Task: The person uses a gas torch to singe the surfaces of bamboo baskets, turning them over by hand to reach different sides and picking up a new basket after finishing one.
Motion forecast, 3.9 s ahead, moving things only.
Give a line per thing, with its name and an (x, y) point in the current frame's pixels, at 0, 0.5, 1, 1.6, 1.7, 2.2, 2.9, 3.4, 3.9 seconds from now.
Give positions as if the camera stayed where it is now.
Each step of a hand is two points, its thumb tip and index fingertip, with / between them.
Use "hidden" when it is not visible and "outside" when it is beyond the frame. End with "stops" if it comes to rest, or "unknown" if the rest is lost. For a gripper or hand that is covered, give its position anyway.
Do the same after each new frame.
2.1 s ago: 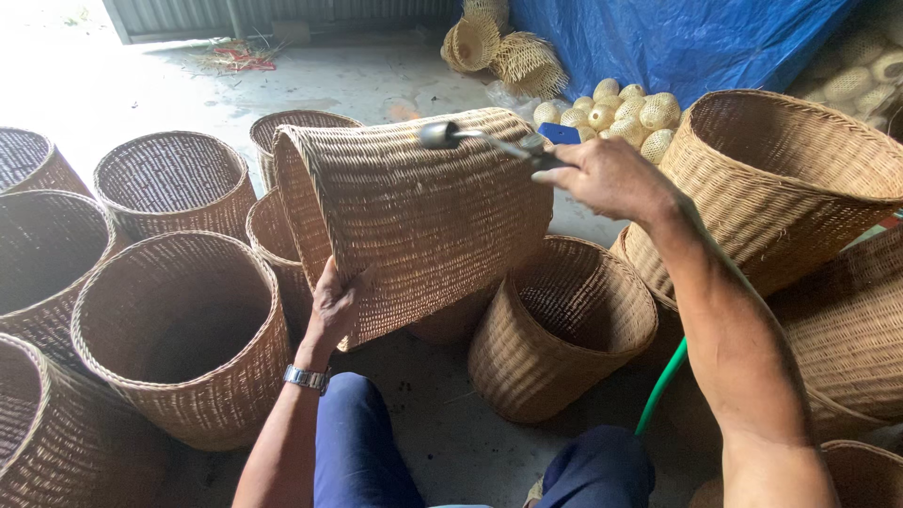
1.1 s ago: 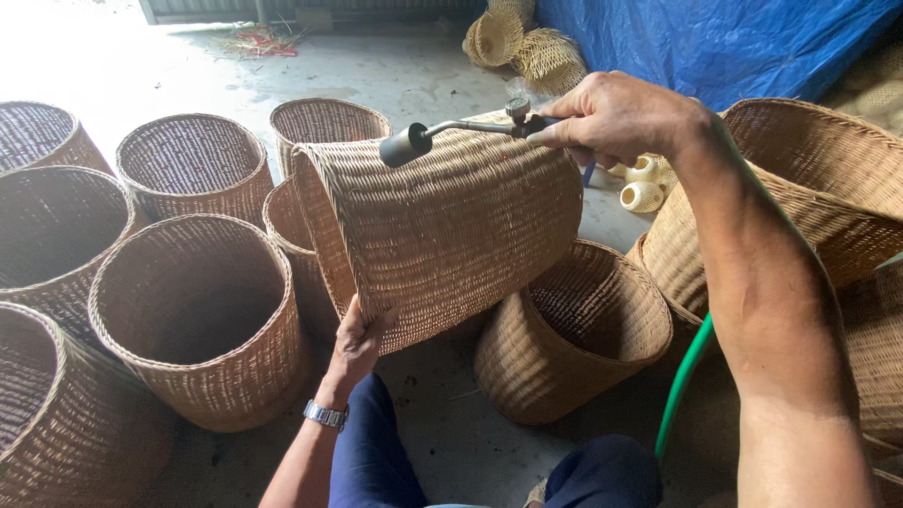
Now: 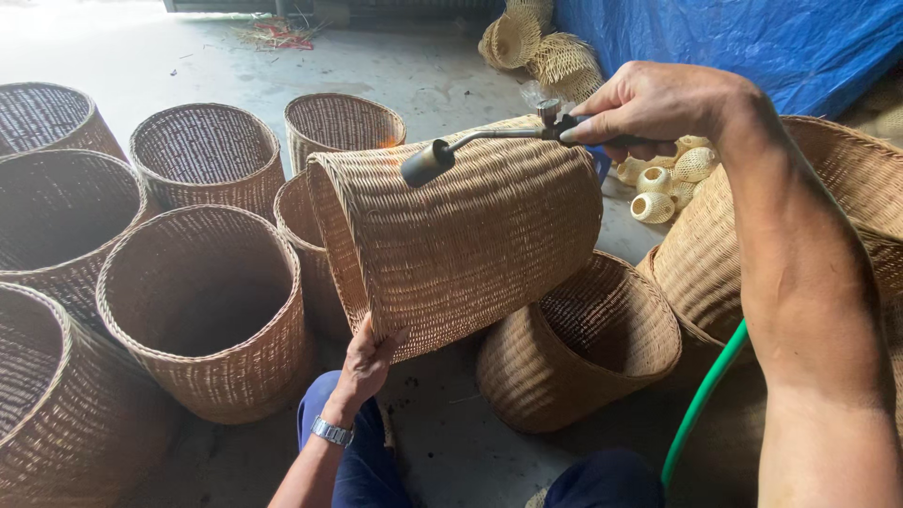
woven bamboo basket: (454, 231) (453, 234) (450, 230) (446, 219) (448, 219) (443, 211) (461, 200) (438, 215) (434, 221)
gas torch with green hose: (536, 134) (570, 152) (648, 140) (576, 195) (542, 193) (560, 203) (654, 219) (630, 175) (597, 168)
left hand: (402, 334)/(402, 312) (399, 335)/(397, 312) (396, 331)/(394, 309) (392, 285)/(388, 263) (393, 275)/(389, 253) (379, 262)/(374, 281) (382, 200)/(380, 174) (337, 216)/(339, 201) (336, 269)/(338, 291)
right hand: (572, 131)/(583, 144) (601, 148)/(598, 153) (680, 155)/(684, 166) (611, 227)/(603, 215) (573, 234)/(562, 205) (575, 241)/(569, 209) (681, 253)/(670, 249) (654, 200)/(664, 214) (638, 196)/(647, 199)

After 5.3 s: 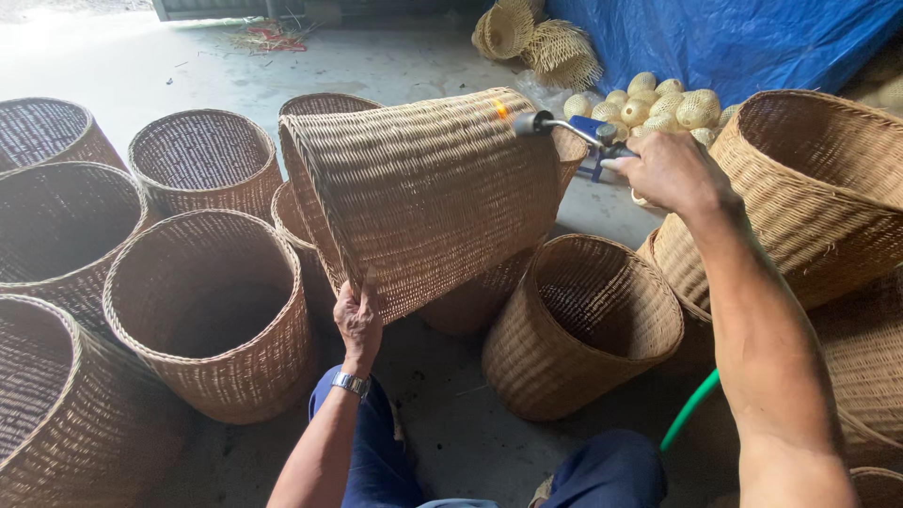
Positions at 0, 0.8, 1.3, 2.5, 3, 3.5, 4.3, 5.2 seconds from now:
woven bamboo basket: (423, 200) (424, 193) (423, 190) (426, 200) (413, 189) (457, 204) (450, 191) (451, 190)
gas torch with green hose: (593, 141) (609, 207) (543, 209) (518, 129) (614, 159) (639, 189) (544, 189) (546, 235)
left hand: (371, 278)/(375, 289) (370, 259)/(374, 266) (366, 259)/(370, 272) (381, 309)/(380, 306) (350, 234)/(359, 218) (353, 197)/(355, 203) (382, 263)/(385, 270) (395, 264)/(393, 262)
right hand: (604, 165)/(621, 177) (638, 234)/(629, 229) (567, 239)/(572, 212) (549, 146)/(548, 137) (631, 188)/(636, 200) (669, 215)/(663, 218) (558, 224)/(562, 197) (569, 256)/(573, 222)

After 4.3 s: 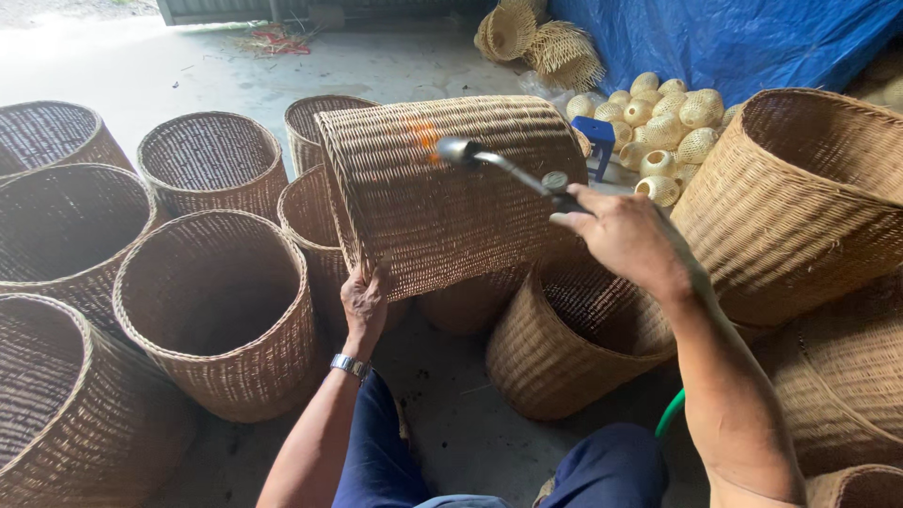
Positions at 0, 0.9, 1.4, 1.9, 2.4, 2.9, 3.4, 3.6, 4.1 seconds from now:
woven bamboo basket: (451, 192) (453, 191) (449, 201) (451, 192) (450, 193) (446, 196) (446, 198) (444, 190) (436, 208)
gas torch with green hose: (542, 188) (544, 232) (564, 218) (545, 223) (529, 168) (616, 170) (611, 204) (629, 191) (609, 145)
left hand: (385, 263)/(389, 270) (398, 264)/(396, 262) (373, 239)/(376, 233) (379, 252)/(379, 255) (380, 270)/(385, 261) (377, 273)/(383, 268) (378, 272)/(386, 277) (368, 223)/(383, 245) (350, 234)/(357, 266)
right hand: (556, 222)/(560, 195) (567, 253)/(571, 220) (582, 258)/(592, 231) (564, 248)/(575, 218) (549, 200)/(551, 180) (633, 202)/(639, 208) (637, 231)/(632, 231) (642, 228)/(639, 222) (629, 162)/(640, 175)

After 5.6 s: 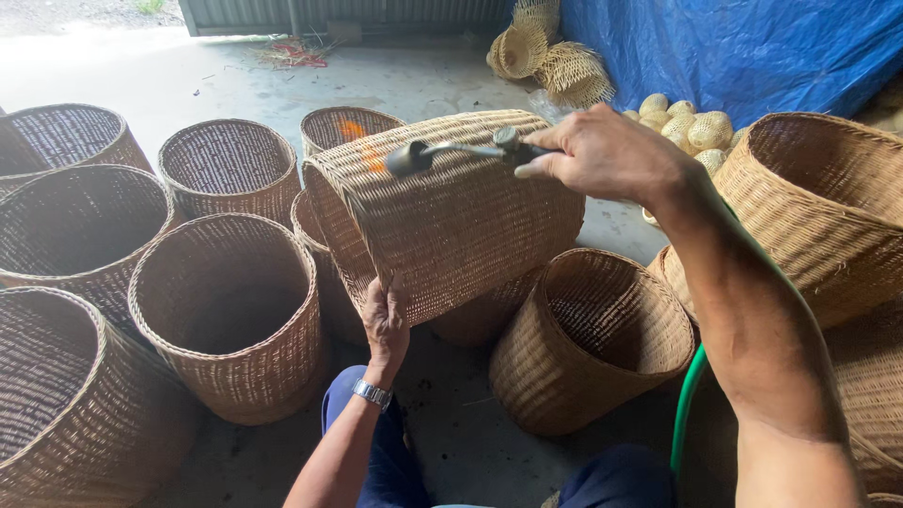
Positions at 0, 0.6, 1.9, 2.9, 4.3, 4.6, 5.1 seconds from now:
woven bamboo basket: (443, 212) (447, 207) (448, 219) (445, 221) (459, 199) (471, 225) (456, 218)
gas torch with green hose: (494, 151) (535, 188) (602, 136) (624, 145) (650, 208) (653, 222) (506, 194)
left hand: (396, 283)/(401, 278) (404, 278)/(406, 276) (366, 294)/(376, 293) (370, 307)/(378, 298) (387, 180)/(388, 216) (387, 212)/(384, 215) (386, 242)/(381, 248)
right hand: (521, 165)/(518, 149) (564, 209)/(558, 185) (616, 154)/(626, 162) (652, 158)/(672, 178) (675, 254)/(667, 241) (672, 262)/(673, 258) (530, 217)/(533, 182)

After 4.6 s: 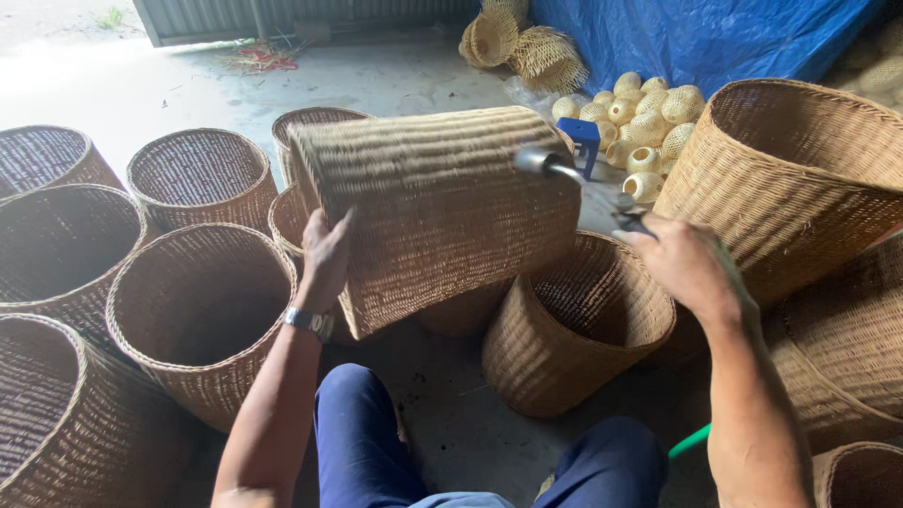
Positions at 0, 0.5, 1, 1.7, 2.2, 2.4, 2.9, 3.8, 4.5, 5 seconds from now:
woven bamboo basket: (435, 214) (422, 209) (419, 213) (404, 199) (412, 208) (417, 207) (407, 200) (413, 193) stops
gas torch with green hose: (607, 198) (456, 180) (487, 201) (523, 180) (560, 174) (598, 181) (597, 202) (476, 242) (513, 216) (566, 190)
left hand: (348, 208)/(347, 212) (353, 239)/(349, 245) (372, 277)/(354, 255) (391, 285)/(355, 246) (378, 298)/(346, 258) (369, 285)/(340, 243) (349, 249)/(328, 208) (371, 274)/(369, 277) (350, 238)/(345, 208) (341, 244)/(338, 253)
right hand: (627, 235)/(628, 231) (480, 201)/(482, 166) (505, 235)/(510, 200) (540, 206)/(538, 185) (593, 200)/(598, 201) (610, 212)/(616, 215) (609, 229)/(619, 241) (500, 280)/(501, 240) (536, 246)/(532, 218) (581, 216)/(585, 221)

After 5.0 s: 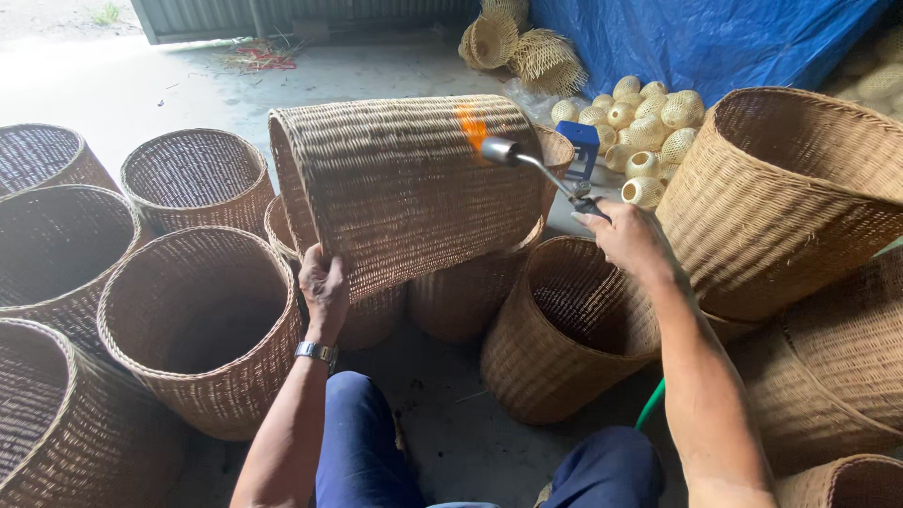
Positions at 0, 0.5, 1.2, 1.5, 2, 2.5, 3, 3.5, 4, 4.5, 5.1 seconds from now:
gas torch with green hose: (569, 193) (619, 212) (592, 197) (496, 229) (541, 210) (524, 224) (477, 233) (551, 219) (569, 231) (585, 215) (528, 246)
left hand: (341, 248)/(338, 257) (324, 187)/(318, 201) (340, 235)/(306, 195) (345, 243)/(338, 221) (346, 268)/(339, 248) (348, 258)/(345, 254) (352, 263)/(353, 260) (353, 257)/(355, 257) (353, 248)/(348, 249) (323, 180)/(326, 204) (343, 226)/(340, 238)
right hand: (583, 220)/(587, 224) (625, 237)/(629, 239) (599, 224)/(606, 233) (518, 260)/(519, 225) (552, 241)/(562, 223) (534, 256)/(546, 228) (497, 267)/(497, 228) (569, 251)/(572, 235) (582, 261)/(582, 255) (593, 242)/(600, 229) (550, 280)/(548, 256)

